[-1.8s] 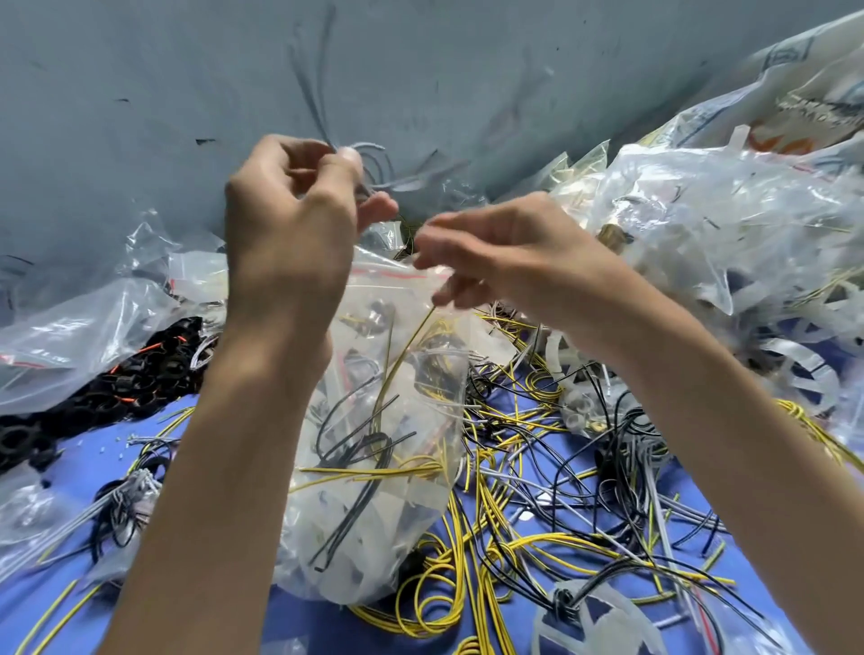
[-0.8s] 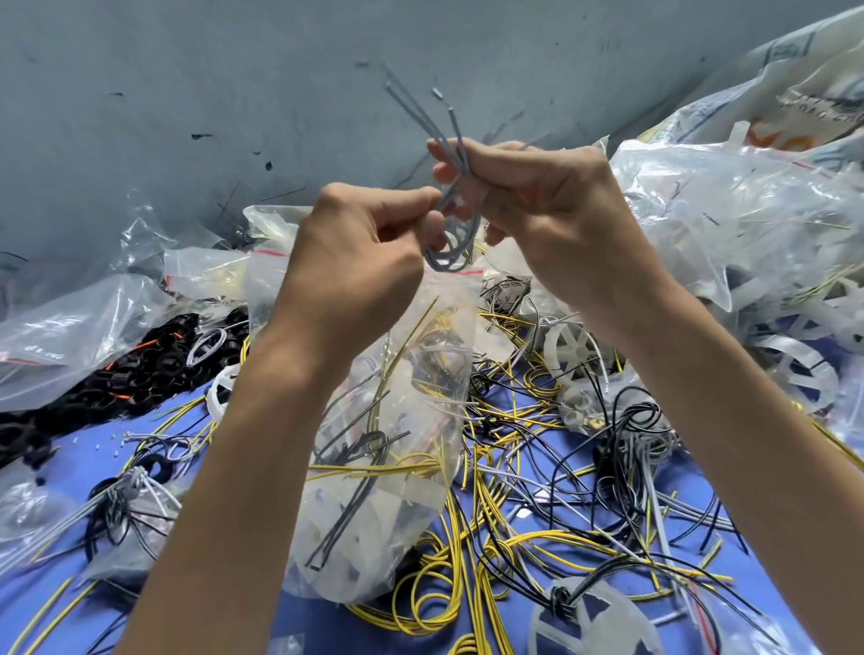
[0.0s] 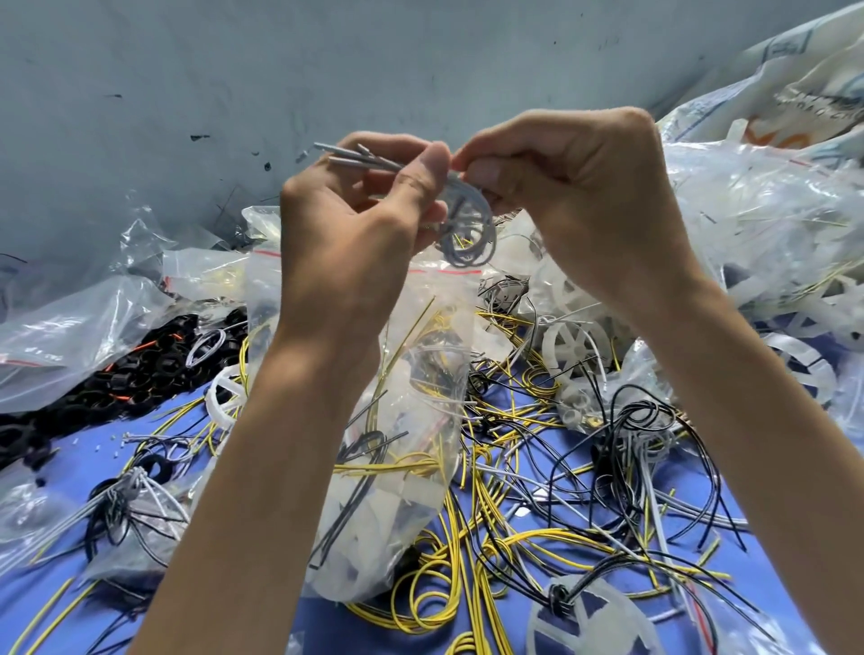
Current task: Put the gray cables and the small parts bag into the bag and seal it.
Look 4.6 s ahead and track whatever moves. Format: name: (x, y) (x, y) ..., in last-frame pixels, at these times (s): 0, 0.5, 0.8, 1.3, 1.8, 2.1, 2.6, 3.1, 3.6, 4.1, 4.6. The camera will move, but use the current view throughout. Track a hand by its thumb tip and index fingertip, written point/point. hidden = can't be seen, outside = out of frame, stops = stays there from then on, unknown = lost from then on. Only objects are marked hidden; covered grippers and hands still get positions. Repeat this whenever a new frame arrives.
gray cable bundle: (459, 216) (446, 235) (470, 248) (487, 238) (476, 224) (486, 186) (452, 185) (468, 179) (468, 183) (461, 195) (457, 215)
left hand: (444, 146)/(440, 156) (444, 144)/(428, 161) (436, 149)/(353, 76) (463, 202)/(494, 234) (475, 213)/(496, 215) (475, 178)/(506, 192) (440, 160)/(456, 171) (451, 157)/(462, 159) (455, 163)/(454, 150) (451, 159)/(442, 156) (444, 173)/(408, 166)
right hand: (466, 167)/(451, 136) (427, 197)/(431, 152) (442, 202)/(444, 161) (451, 175)/(458, 155) (447, 158)/(468, 135) (478, 113)/(504, 90) (479, 191)/(478, 164) (455, 203)/(464, 194) (462, 203)/(461, 173) (452, 188)/(437, 139) (443, 171)/(430, 110)

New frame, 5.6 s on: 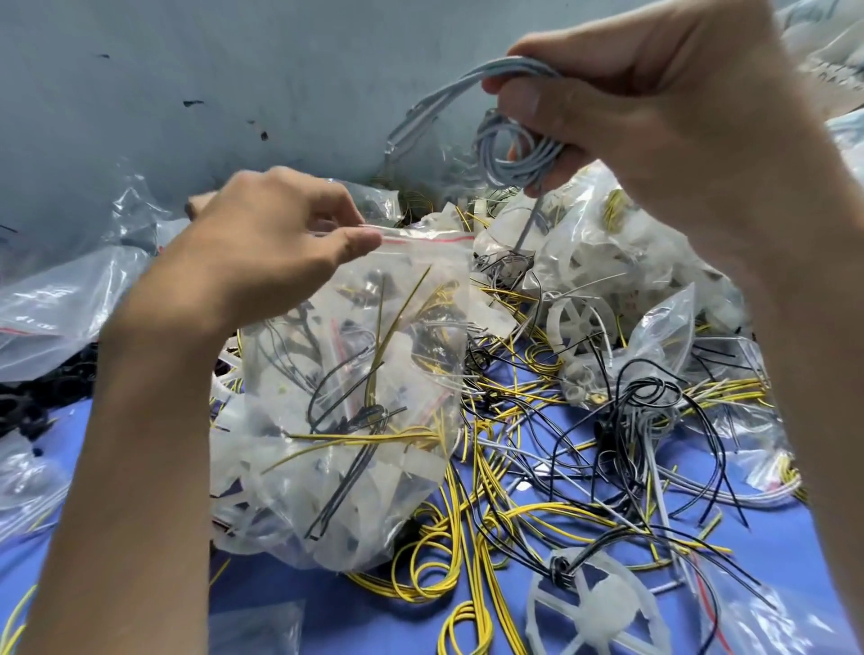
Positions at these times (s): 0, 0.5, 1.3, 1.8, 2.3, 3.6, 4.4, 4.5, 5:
gray cable bundle: (510, 135) (498, 197) (542, 274) (394, 445) (387, 443) stops
large clear zip bag with wires and white wheels: (362, 398) (389, 406) (409, 412) (415, 414) (405, 402) (402, 405) (402, 398) (401, 399) (386, 392)
left hand: (397, 231)/(377, 245) (509, 291)/(489, 287) (544, 314)/(522, 306) (529, 299)/(528, 296) (493, 263)/(480, 249) (521, 234)/(468, 267) (497, 210)/(446, 253) (498, 214)/(441, 257) (424, 186)/(390, 211)
right hand: (493, 88)/(471, 37) (466, 153)/(454, 122) (464, 252)/(456, 274) (460, 361)/(446, 353) (486, 277)/(439, 302) (483, 262)/(450, 282) (492, 268)/(425, 280) (492, 262)/(423, 266) (460, 254)/(439, 271)

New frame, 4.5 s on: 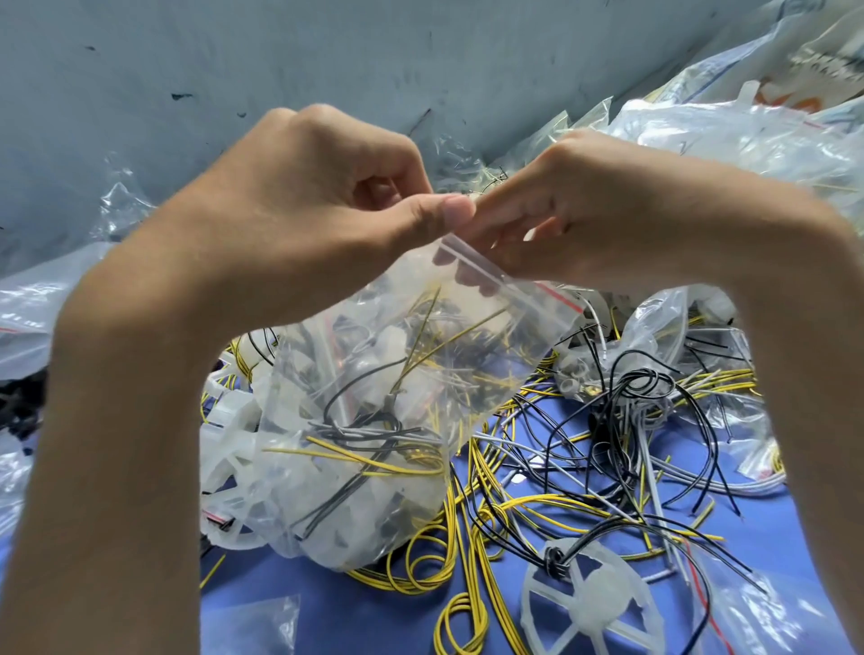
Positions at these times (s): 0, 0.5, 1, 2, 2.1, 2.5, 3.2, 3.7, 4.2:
gray cable bundle: (375, 436) (377, 434) (377, 435) (481, 358) (497, 349) (524, 328) (519, 377) stops
large clear zip bag with wires and white wheels: (391, 392) (377, 385) (377, 386) (458, 275) (477, 267) (489, 257) (501, 343) stops
left hand: (489, 204)/(432, 249) (414, 176)/(380, 202) (412, 173)/(371, 217) (336, 33)/(348, 101) (351, 90)/(383, 159) (376, 134)/(371, 131) (360, 348)/(328, 327) (351, 344)/(351, 347) (315, 332)/(327, 334)
right hand: (484, 253)/(414, 258) (451, 246)/(430, 263) (445, 243)/(429, 264) (514, 57)/(507, 103) (531, 29)/(532, 84) (565, 15)/(563, 40) (485, 204)/(506, 220) (476, 233)/(514, 234) (486, 236)/(500, 236)

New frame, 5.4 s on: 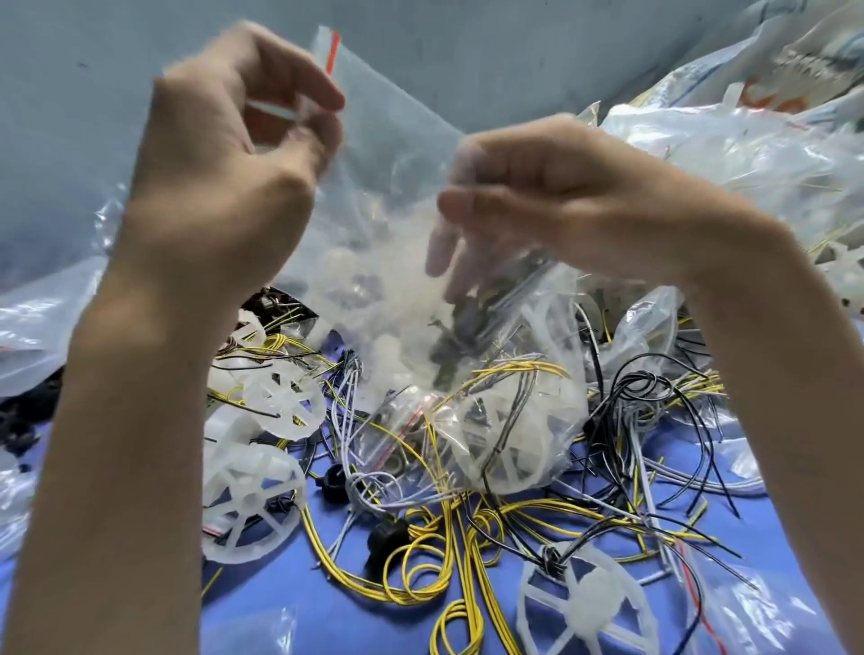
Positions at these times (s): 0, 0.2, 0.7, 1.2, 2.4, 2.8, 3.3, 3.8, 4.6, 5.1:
small clear bag of screws and parts: (412, 243) (442, 173) (447, 137) (428, 129) (436, 169) (445, 164) (504, 172) (466, 158) (480, 120) (464, 109)
left hand: (353, 96)/(355, 94) (366, 96)/(328, 104) (432, 158)/(408, 60) (416, 155)/(379, 68) (369, 40)/(364, 110) (374, 55)/(363, 82) (495, 178)/(469, 166) (441, 150)/(419, 126) (483, 189)/(459, 158) (471, 181)/(442, 145)
right hand: (441, 216)/(448, 252) (486, 98)/(497, 141) (499, 81)/(506, 81) (469, 178)/(465, 62) (477, 100)/(487, 137) (491, 73)/(497, 105) (504, 49)/(504, 93) (478, 136)/(498, 98) (507, 63)/(515, 61) (476, 157)/(499, 110)

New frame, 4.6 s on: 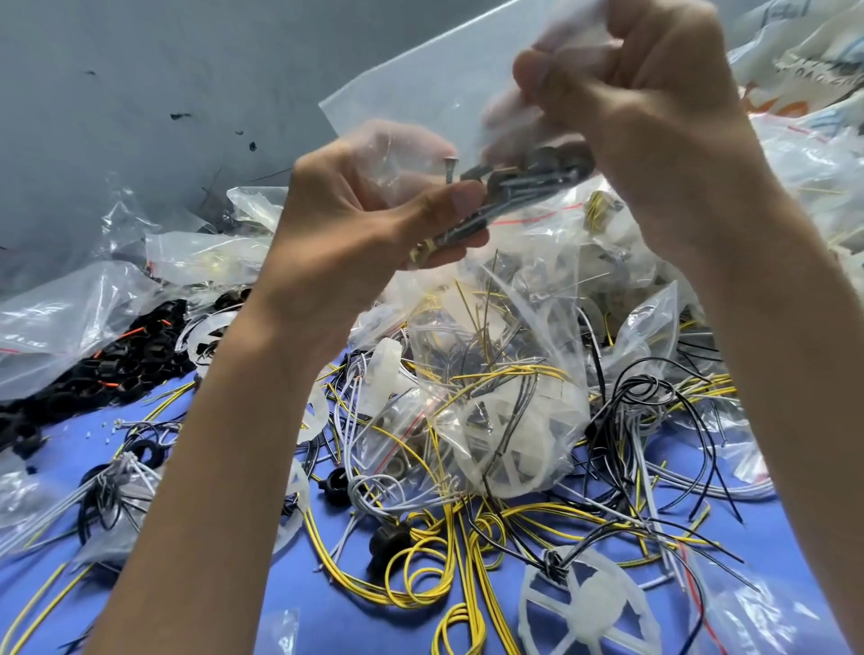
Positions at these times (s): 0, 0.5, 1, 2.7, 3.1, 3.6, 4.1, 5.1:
small clear bag of screws and parts: (479, 128) (461, 119) (460, 103) (482, 145) (474, 121) (472, 118) (497, 99) (517, 176)
left hand: (484, 195)/(459, 164) (472, 187)/(443, 151) (460, 148)/(454, 129) (456, 177)/(446, 155) (473, 176)/(433, 116) (427, 126)/(395, 120) (450, 280)/(445, 221) (437, 268)/(459, 269)
right hand: (507, 71)/(515, 68) (477, 163)/(500, 117) (481, 110)/(503, 80) (545, 32)/(508, 117) (495, 146)/(494, 80) (485, 130)/(496, 44) (508, 101)/(525, 41) (519, 164)/(513, 126)

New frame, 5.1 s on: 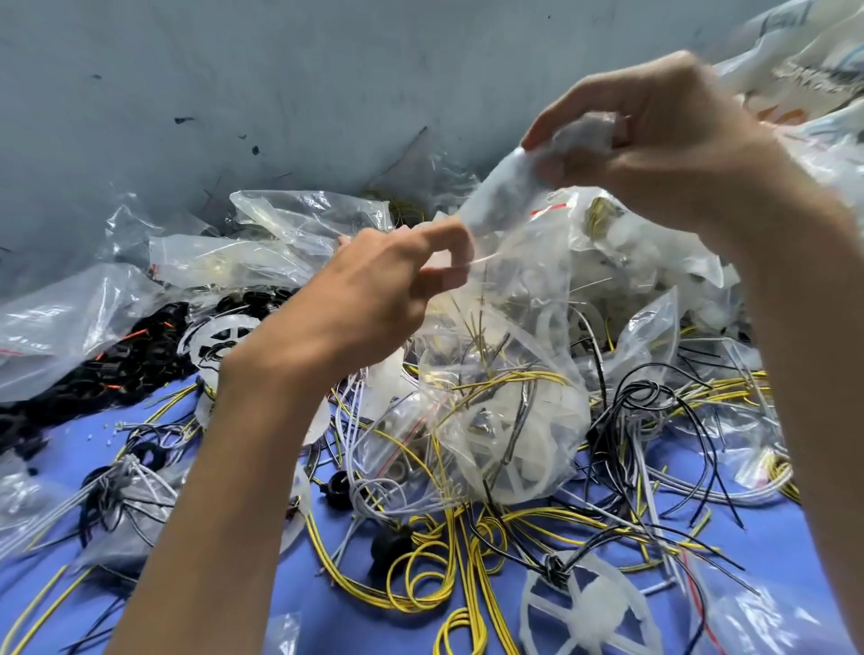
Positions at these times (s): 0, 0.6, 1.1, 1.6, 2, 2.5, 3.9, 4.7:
large clear zip bag with wires and white wheels: (502, 354) (515, 370) (495, 364) (485, 352) (470, 326) (477, 336) (461, 344) (467, 346)
small clear bag of screws and parts: (520, 182) (522, 316) (482, 360) (462, 366) (477, 328) (477, 336) (465, 348) (470, 350)
left hand: (441, 272)/(462, 274) (513, 240)/(530, 223) (496, 209)/(493, 182) (438, 192)/(425, 178) (391, 147)/(362, 187) (384, 253)/(373, 279) (365, 212)/(359, 182) (371, 217)/(368, 225)
right hand: (522, 171)/(517, 134) (533, 273)/(525, 317) (485, 288)/(504, 305) (481, 301)/(513, 327) (490, 171)/(507, 175) (513, 149)/(526, 162) (525, 203)/(528, 213) (509, 211)/(514, 221)

